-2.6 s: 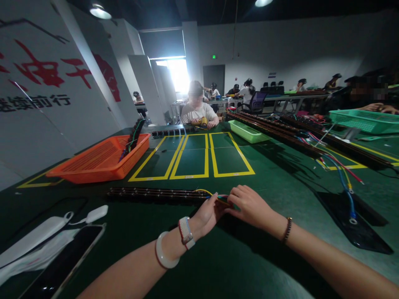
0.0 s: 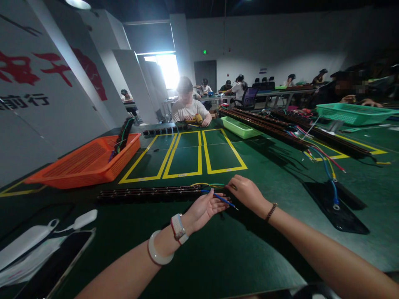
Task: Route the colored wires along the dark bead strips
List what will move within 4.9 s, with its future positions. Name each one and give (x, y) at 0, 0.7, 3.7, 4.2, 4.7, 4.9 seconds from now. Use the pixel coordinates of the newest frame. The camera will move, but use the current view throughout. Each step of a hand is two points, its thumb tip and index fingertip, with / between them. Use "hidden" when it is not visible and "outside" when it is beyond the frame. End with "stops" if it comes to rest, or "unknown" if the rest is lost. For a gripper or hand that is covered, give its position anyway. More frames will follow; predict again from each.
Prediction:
left hand: (215, 190)/(224, 195) (214, 189)/(224, 196) (226, 203)/(233, 223) stops
right hand: (229, 186)/(231, 189) (228, 215)/(223, 205) unknown

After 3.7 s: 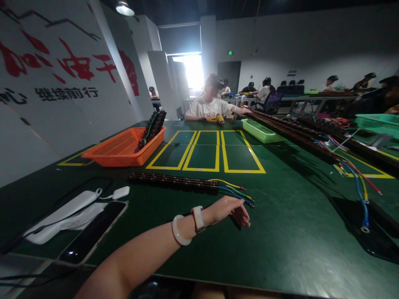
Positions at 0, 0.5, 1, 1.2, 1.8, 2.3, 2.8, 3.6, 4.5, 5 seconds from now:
left hand: (245, 199)/(249, 219) (245, 200)/(248, 219) (246, 199)/(249, 219) (246, 199)/(249, 218) (234, 186)/(245, 201) (229, 186)/(232, 190) (229, 187)/(234, 190) (231, 185)/(240, 193) stops

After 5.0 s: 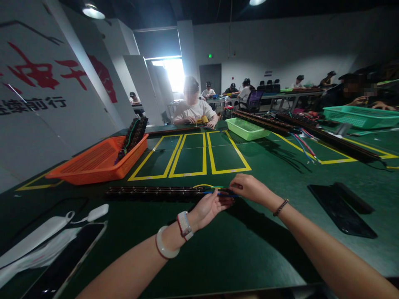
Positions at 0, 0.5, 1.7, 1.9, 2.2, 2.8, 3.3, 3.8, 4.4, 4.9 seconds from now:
left hand: (218, 188)/(228, 193) (218, 188)/(228, 195) (225, 194)/(235, 206) (226, 195)/(236, 208) (226, 195)/(236, 209) (224, 194)/(234, 201) (215, 186)/(219, 192) (216, 189)/(222, 192) (216, 186)/(226, 190) (216, 187)/(225, 193)
right hand: (231, 188)/(230, 189) (231, 183)/(231, 185) (233, 196)/(228, 198) (234, 198)/(230, 202) (227, 187)/(225, 187) (221, 193)/(220, 194) (221, 192)/(220, 194) (223, 197)/(225, 195) (225, 189)/(226, 189) (223, 184)/(221, 183)

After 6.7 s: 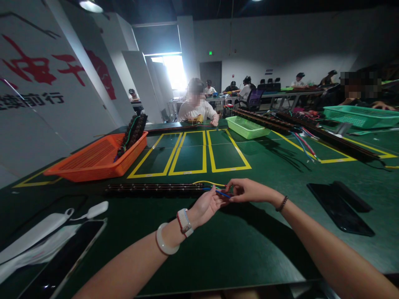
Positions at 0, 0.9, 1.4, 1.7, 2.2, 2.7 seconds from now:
dark bead strip with colored wires: (158, 190) (158, 189) (157, 190) (154, 190) (150, 191) (194, 148)
left hand: (216, 184)/(228, 191) (228, 193)/(236, 205) (229, 195)/(237, 209) (233, 200)/(234, 219) (235, 212)/(219, 227) (234, 209)/(220, 226)
right hand: (231, 202)/(226, 193) (235, 199)/(235, 202) (228, 185)/(228, 186) (222, 182)/(225, 184) (195, 198)/(196, 186) (234, 148)/(233, 140)

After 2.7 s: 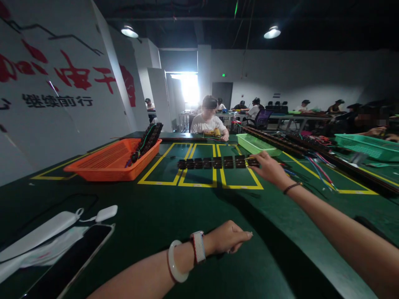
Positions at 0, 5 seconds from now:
dark bead strip with colored wires: (213, 163) (259, 138)
left hand: (253, 234)/(237, 251) (138, 154)/(131, 161)
right hand: (251, 167)/(250, 158) (233, 217)/(225, 214)

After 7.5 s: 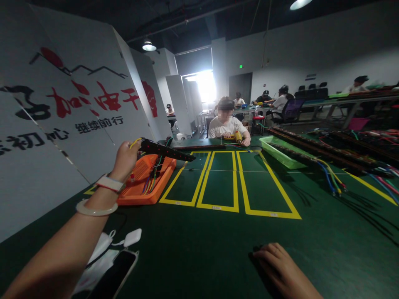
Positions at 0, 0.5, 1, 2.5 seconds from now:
dark bead strip with colored wires: (166, 151) hidden hidden (219, 215)
right hand: (262, 264)/(252, 257) (264, 265)/(254, 260) (263, 279)/(253, 276) (284, 245)/(273, 240)

